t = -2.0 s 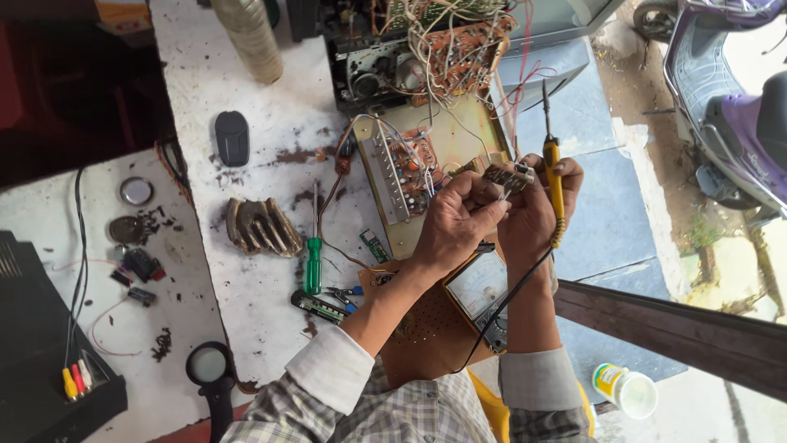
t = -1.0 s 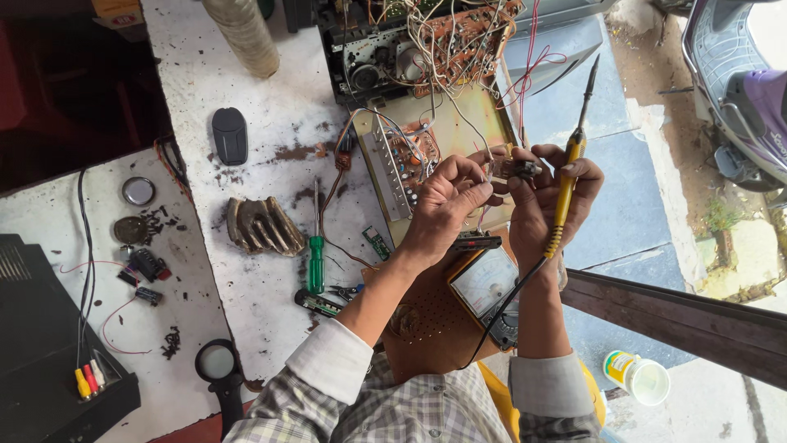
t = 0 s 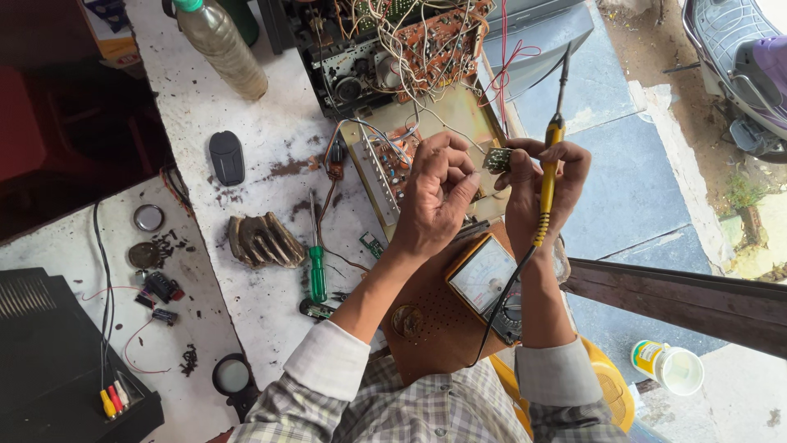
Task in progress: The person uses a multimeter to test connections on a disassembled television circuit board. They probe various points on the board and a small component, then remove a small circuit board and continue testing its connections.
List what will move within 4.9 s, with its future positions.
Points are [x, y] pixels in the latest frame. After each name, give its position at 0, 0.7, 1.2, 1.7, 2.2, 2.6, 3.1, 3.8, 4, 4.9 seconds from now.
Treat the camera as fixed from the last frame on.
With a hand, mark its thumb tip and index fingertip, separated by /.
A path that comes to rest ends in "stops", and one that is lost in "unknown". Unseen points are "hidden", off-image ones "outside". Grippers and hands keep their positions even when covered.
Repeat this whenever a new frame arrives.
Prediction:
yellow soldering iron: [552, 141] [550, 136] [561, 136] [567, 134] [567, 135] [567, 134] [567, 134] [570, 136] stops
thin white cable: [387, 140] [396, 140] [400, 141] [402, 137] [401, 139] [400, 138] [400, 136] [400, 140] stops
left hand: [476, 179]/[471, 162] [482, 178]/[480, 171] [462, 174]/[462, 167] [471, 173]/[468, 167] [485, 183]/[483, 176] [492, 189]/[490, 181] [487, 188]/[487, 185] [492, 186]/[483, 188] [496, 184]/[488, 183] [498, 173]/[491, 173]
right hand: [517, 152]/[547, 154] [511, 150]/[542, 148] [521, 146]/[551, 145] [527, 146]/[557, 147] [526, 147]/[556, 147] [527, 147]/[556, 147] [526, 146]/[557, 147] [531, 147]/[560, 149] [531, 147]/[561, 148] [543, 147]/[561, 147]

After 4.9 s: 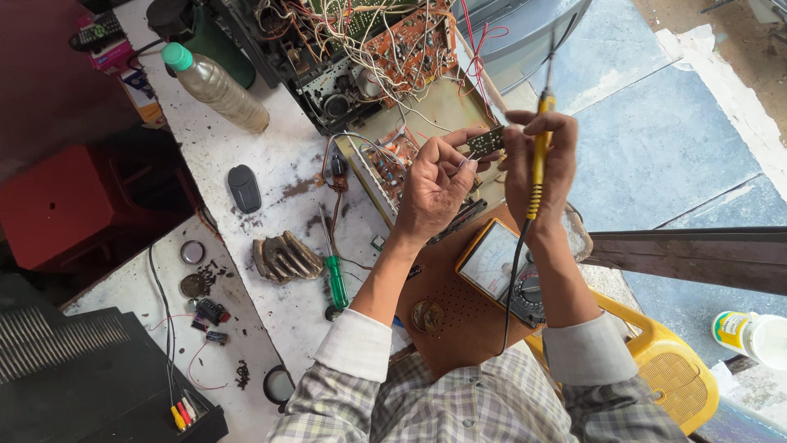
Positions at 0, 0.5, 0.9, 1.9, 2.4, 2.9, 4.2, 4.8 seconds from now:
yellow soldering iron: [545, 113] [657, 220] [563, 257] [555, 244] [574, 238] [581, 238] stops
right hand: [515, 129]/[534, 126] [694, 247]/[667, 219] [560, 263]/[567, 249] [553, 249]/[559, 237] [579, 246]/[582, 238] [586, 246]/[590, 240] [588, 248]/[595, 240] [588, 251]/[597, 239]

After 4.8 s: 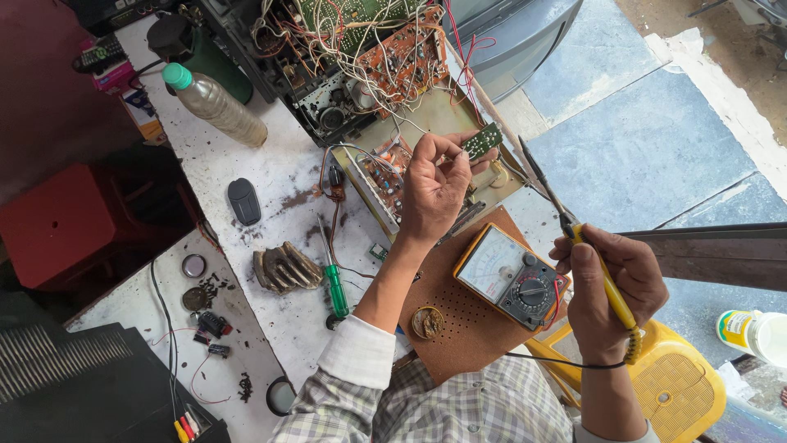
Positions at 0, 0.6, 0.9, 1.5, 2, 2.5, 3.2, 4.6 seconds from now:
yellow soldering iron: [578, 236] [546, 242] [538, 235] [543, 236] [559, 234] [559, 233] [554, 233] [539, 238]
right hand: [584, 247]/[592, 235] [548, 248]/[553, 239] [539, 240]/[543, 233] [547, 240]/[550, 233] [564, 240]/[568, 233] [564, 242]/[569, 234] [561, 242]/[565, 235] [543, 241]/[544, 233]

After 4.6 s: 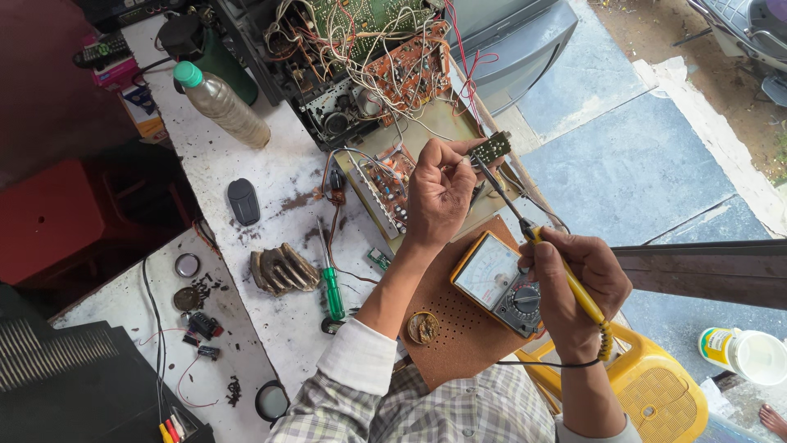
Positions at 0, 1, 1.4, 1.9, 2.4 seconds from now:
yellow soldering iron: [542, 244] [541, 241] [543, 242] [552, 238] [560, 241]
right hand: [546, 246]/[547, 239] [544, 243]/[546, 236] [548, 243]/[550, 236] [560, 245]/[560, 238] [568, 247]/[569, 239]

